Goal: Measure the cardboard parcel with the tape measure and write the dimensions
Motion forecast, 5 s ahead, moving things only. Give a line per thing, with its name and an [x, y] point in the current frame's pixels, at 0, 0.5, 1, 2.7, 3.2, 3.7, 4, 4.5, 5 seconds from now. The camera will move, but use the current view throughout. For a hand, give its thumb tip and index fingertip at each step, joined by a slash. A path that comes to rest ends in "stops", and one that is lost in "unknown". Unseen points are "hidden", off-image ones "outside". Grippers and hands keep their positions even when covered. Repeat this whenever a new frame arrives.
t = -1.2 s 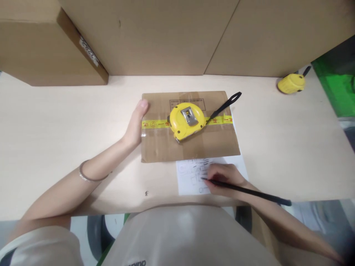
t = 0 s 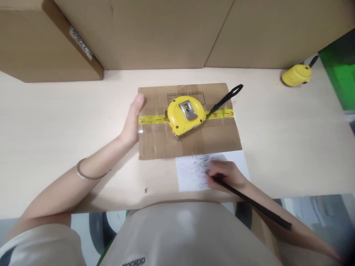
small cardboard parcel: [189, 122] [189, 122] [188, 123] [189, 122] [188, 114] [180, 110] [182, 108] [184, 111] [184, 112]
black pen: [249, 200] [258, 191] [245, 188] [193, 158] [189, 154] stops
white sheet of paper with notes: [209, 171] [211, 171] [207, 171] [207, 171] [194, 160] [192, 164] [193, 164] [192, 167] [195, 170]
left hand: [138, 91]/[160, 96] [141, 92]/[159, 96] [141, 93]/[158, 98] [138, 97]/[142, 85] [139, 93]/[145, 88] [136, 86]/[140, 84] [134, 83]/[139, 84] [139, 85]/[144, 85] [141, 84]/[148, 79]
right hand: [207, 175]/[214, 181] [212, 169]/[219, 176] [206, 172]/[213, 178] [226, 160]/[214, 157] [218, 151]/[208, 147] [209, 151]/[204, 147] [213, 152]/[205, 147] [213, 161]/[203, 154] [217, 152]/[222, 155]

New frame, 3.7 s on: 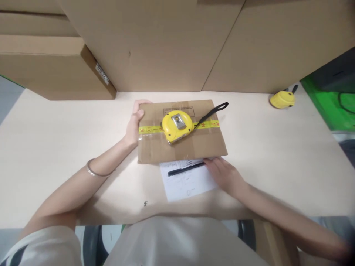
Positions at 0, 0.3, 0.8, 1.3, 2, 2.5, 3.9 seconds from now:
yellow tape measure with metal clip and black strap: [177, 126] [177, 126] [177, 126] [177, 126] [167, 118] [167, 120] [156, 124]
small cardboard parcel: [181, 132] [182, 131] [184, 132] [184, 132] [180, 137] [182, 140] [184, 141]
left hand: [145, 109]/[148, 107] [144, 107]/[147, 107] [148, 108]/[152, 107] [150, 107]/[155, 102] [127, 109]/[154, 111] [145, 119]/[153, 112] [130, 107]/[153, 111]
right hand: [207, 165]/[203, 161] [211, 167]/[204, 162] [211, 175]/[202, 168] [215, 167]/[220, 170] [162, 136]/[164, 104] [165, 131]/[156, 108] [160, 128]/[144, 121]

